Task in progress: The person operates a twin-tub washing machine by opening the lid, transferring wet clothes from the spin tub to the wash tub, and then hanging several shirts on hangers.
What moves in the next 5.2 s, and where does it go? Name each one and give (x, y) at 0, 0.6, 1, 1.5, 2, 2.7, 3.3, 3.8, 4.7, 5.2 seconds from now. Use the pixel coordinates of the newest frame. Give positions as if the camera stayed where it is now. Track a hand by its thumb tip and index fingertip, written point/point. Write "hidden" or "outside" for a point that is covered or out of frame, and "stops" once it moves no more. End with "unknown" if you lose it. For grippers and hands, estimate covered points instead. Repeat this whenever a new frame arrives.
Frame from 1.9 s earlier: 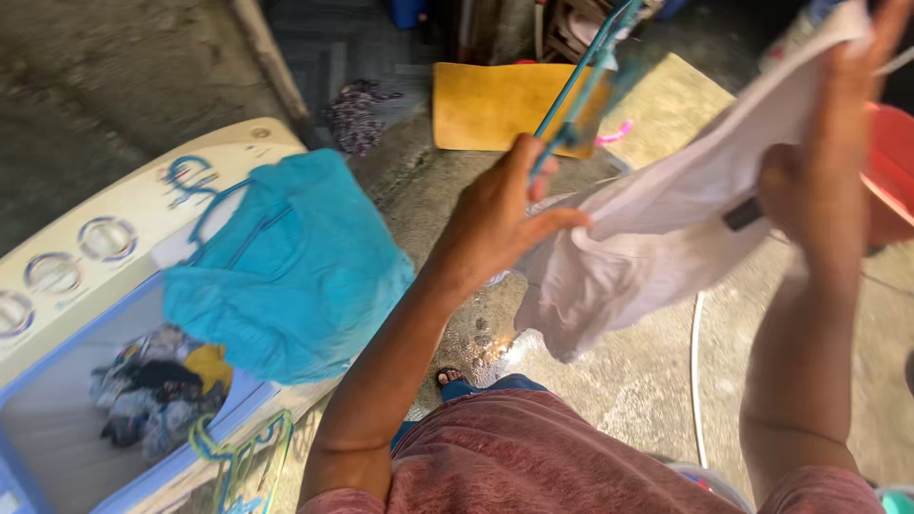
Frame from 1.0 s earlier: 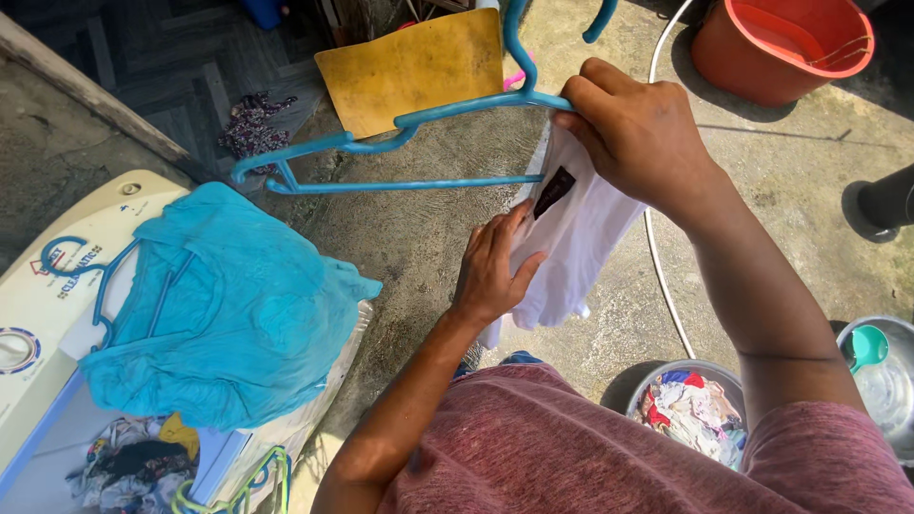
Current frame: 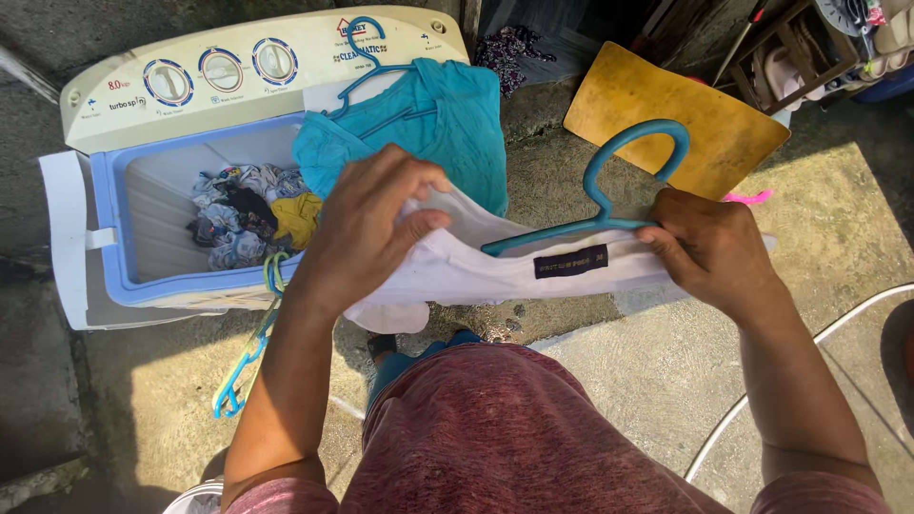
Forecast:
white T-shirt with black label: (500, 264) (455, 185) (441, 160) stops
blue plastic hanger: (600, 221) (429, 15) (396, 73) stops
white T-shirt with faded print: hidden hidden hidden hidden (310, 239) (268, 209) (65, 119) (372, 186) (410, 212) (370, 234)
lime green plastic hanger: (260, 343) (260, 343) (260, 343) (260, 343) (260, 343) (260, 343) (260, 343) (260, 343) (324, 335) (290, 377)
pile of mixed wet clothes: (254, 214) (254, 214) (254, 214) (275, 238) (296, 254) (256, 245) stops
left hand: (448, 231)/(434, 198) (385, 47)/(375, 40) (265, 200)/(257, 192) (331, 234)/(329, 201) (292, 284)/(300, 275) (262, 233)/(262, 217) outside (366, 314)/(346, 279) (322, 342)/(309, 347) (270, 361)/(269, 333)
right hand: (636, 230)/(656, 226) (482, 144)/(504, 82) (353, 212)/(331, 195) (357, 242)/(359, 235) (350, 243)/(361, 234) (306, 231)/(306, 210) outside/(175, 3) (452, 116)/(452, 112) (497, 214)/(484, 203) (451, 214)/(408, 185)

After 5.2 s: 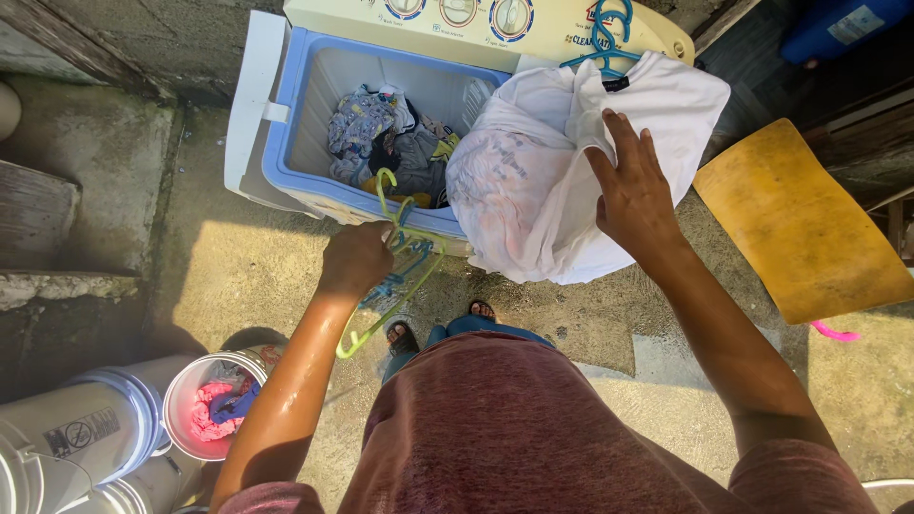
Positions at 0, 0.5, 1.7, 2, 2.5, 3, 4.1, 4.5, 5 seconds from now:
white T-shirt with faded print: (528, 178) (479, 190) (520, 195) (513, 184) (508, 184) (630, 228) (613, 344) (618, 306) (656, 302)
lime green plastic hanger: (393, 271) (399, 182) (498, 116) (488, 140) (491, 141) (842, 156) (729, 370) (747, 322) (747, 280)
blue clothespin: hidden (366, 285) (208, 103) (220, 121) (234, 143) (244, 160) stops
left hand: (383, 251)/(388, 226) (355, 227)/(350, 192) (208, 122)/(195, 102) (265, 177)/(252, 169) (287, 171)/(269, 156) (563, 280)/(594, 231) (632, 255)/(641, 246) (698, 302)/(728, 283) (711, 268)/(727, 251)
right hand: (610, 192)/(589, 150) (462, 156)/(448, 121) (534, 138)/(549, 151) (521, 158)/(538, 172) (527, 158)/(544, 173) (855, 245)/(830, 267) (755, 421)/(745, 425) (781, 361)/(800, 370) (784, 328)/(812, 290)

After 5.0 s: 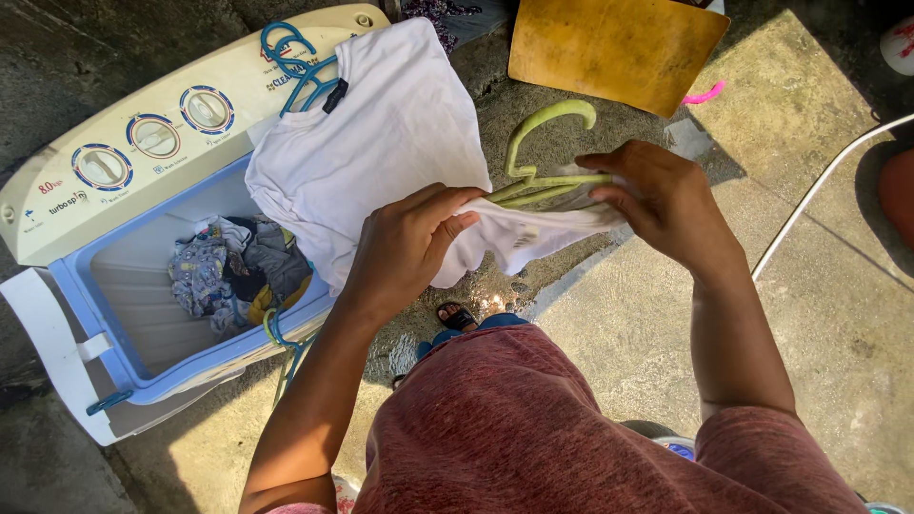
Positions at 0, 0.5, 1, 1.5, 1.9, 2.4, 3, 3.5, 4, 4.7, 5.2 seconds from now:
white T-shirt with faded print: (514, 236) (460, 196) (399, 145) stops
lime green plastic hanger: (536, 183) (410, 116) (304, 61) stops
white shirt with pink print: hidden hidden hidden hidden hidden hidden (30, 262) (209, 79) (400, 224) (328, 301) (313, 350)
orange patterned garment: hidden hidden hidden hidden hidden hidden (72, 183) (59, 187) (233, 290) stops
pile of mixed wet clothes: (236, 271) (236, 271) (236, 271) (290, 295) (299, 286) (288, 291) (197, 301) stops
left hand: (475, 218)/(479, 191) (357, 160)/(357, 151) (211, 247)/(203, 247) (301, 258)/(285, 233) (324, 265)/(327, 262) (303, 254)/(302, 241) outside (71, 301)/(25, 258) (345, 284)/(307, 283) (196, 333)/(181, 345) (152, 480)/(128, 501)
right hand: (590, 198)/(586, 151) (536, 107)/(534, 51) (269, 232)/(249, 224) (295, 242)/(291, 225) (293, 231)/(286, 219) (281, 238)/(278, 224) (203, 272)/(193, 244) outside (515, 164)/(456, 136) (264, 220)/(208, 240) (336, 273)/(293, 247)

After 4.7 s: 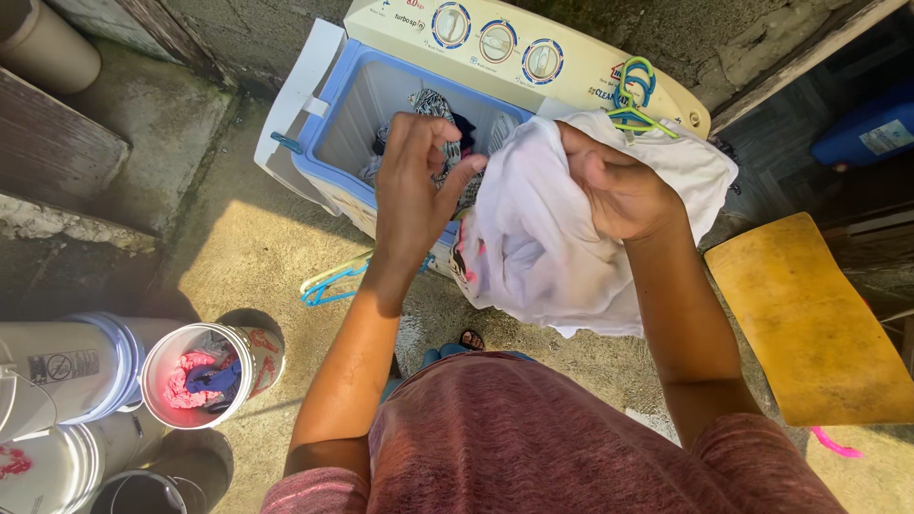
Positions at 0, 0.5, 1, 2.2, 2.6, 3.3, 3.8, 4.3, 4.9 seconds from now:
white shirt with pink print: (543, 236) (488, 245) (483, 264) (456, 289) (450, 295) (418, 280) (382, 258) (375, 256) (421, 275)
blue plastic hanger: (340, 286) (340, 286) (392, 249) (361, 236) (377, 209) (473, 148) (423, 124) (355, 102) (413, 179)
left hand: (479, 167)/(454, 161) (330, 196)/(312, 190) (385, 233)/(383, 228) (398, 224)/(395, 219) (413, 195)/(413, 195) (424, 182)/(427, 171) (379, 159)/(380, 142) (296, 133)/(311, 132) (326, 188)/(333, 179)
right hand: (594, 165)/(532, 136) (558, 228)/(550, 189) (531, 277)/(503, 230) (463, 273)/(465, 265) (447, 282)/(453, 287) (424, 230)/(420, 230) (425, 243)/(430, 217) (472, 229)/(476, 214) (530, 353)/(552, 323)

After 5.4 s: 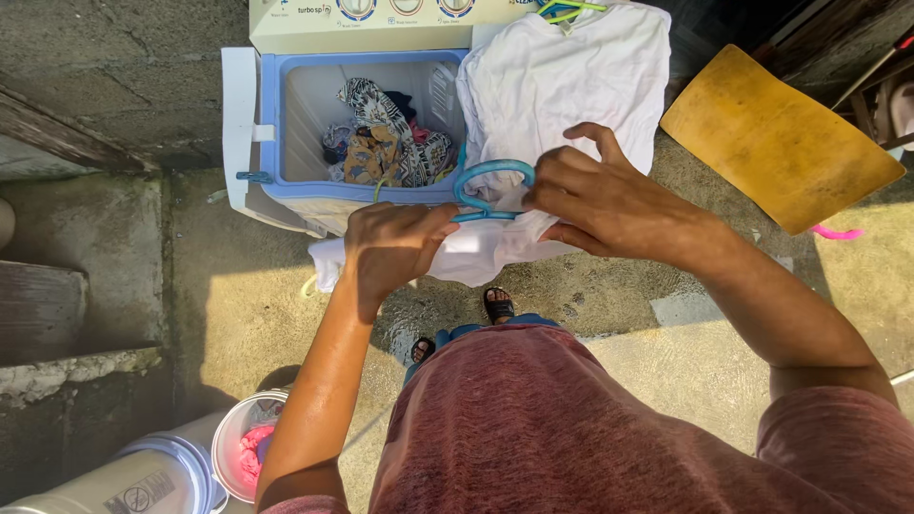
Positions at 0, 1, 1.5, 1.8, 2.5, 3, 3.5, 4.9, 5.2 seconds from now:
white shirt with pink print: (471, 250) (622, 227) (592, 117) (569, 111) stops
blue plastic hanger: (486, 211) (576, 125) outside (562, 5) stops
pile of mixed wet clothes: (386, 136) (386, 136) (386, 136) (386, 136) (385, 161) (391, 181) (389, 183) (408, 185) (412, 196)
left hand: (446, 224)/(443, 213) (560, 128)/(544, 130) outside (423, 53)/(412, 34) (400, 155)/(401, 131) (397, 211)/(399, 201) (429, 187)/(426, 172) (382, 188)/(344, 171) (399, 193)/(381, 200)
right hand: (550, 240)/(532, 201) (804, 247)/(800, 234) (740, 79)/(760, 48) (602, 65)/(595, 37) (460, 165)/(463, 158) (451, 160)/(458, 152) (449, 170)/(456, 161) stops

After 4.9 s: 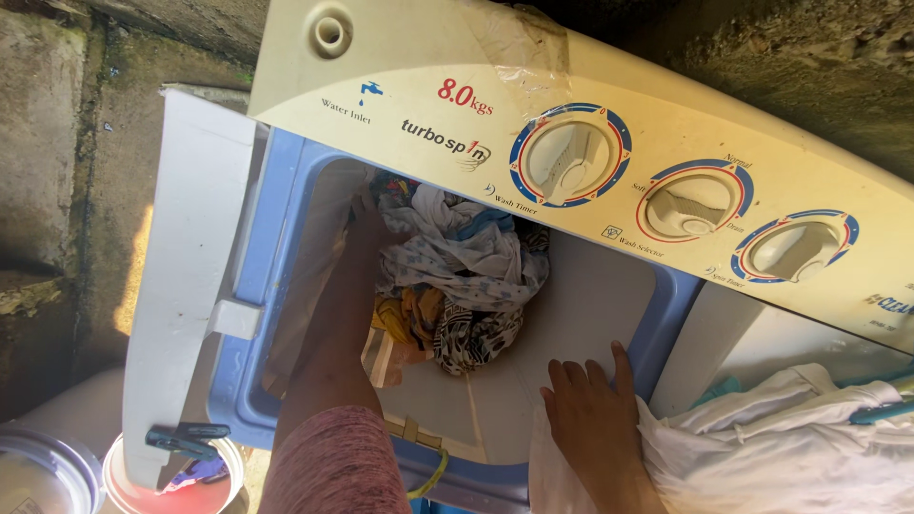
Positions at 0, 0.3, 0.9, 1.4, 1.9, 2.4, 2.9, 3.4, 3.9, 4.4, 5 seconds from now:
black garment: hidden hidden (519, 224) (503, 241) (463, 233) (496, 298) outside outside outside outside outside
pale green plastic hanger: (428, 475) (428, 475) (428, 475) (428, 475) (428, 475) (428, 475) (428, 475) (367, 493) (416, 449) outside outside
pile of mixed wet clothes: (454, 271) (452, 274) (472, 267) (468, 275) (481, 348) stops
left hand: (413, 235)/(365, 184) (433, 247)/(404, 232) (567, 324)/(571, 257) (500, 251)/(502, 216) (432, 208)/(441, 207) (395, 299)/(400, 260) outside (408, 476)/(390, 449) (417, 429)/(414, 415) outside outside
right hand: (546, 393)/(553, 364) (546, 392)/(553, 363) (552, 392)/(561, 374) (550, 397)/(559, 376) (544, 376)/(561, 336) (568, 384)/(593, 364) outside outside outside outside outside

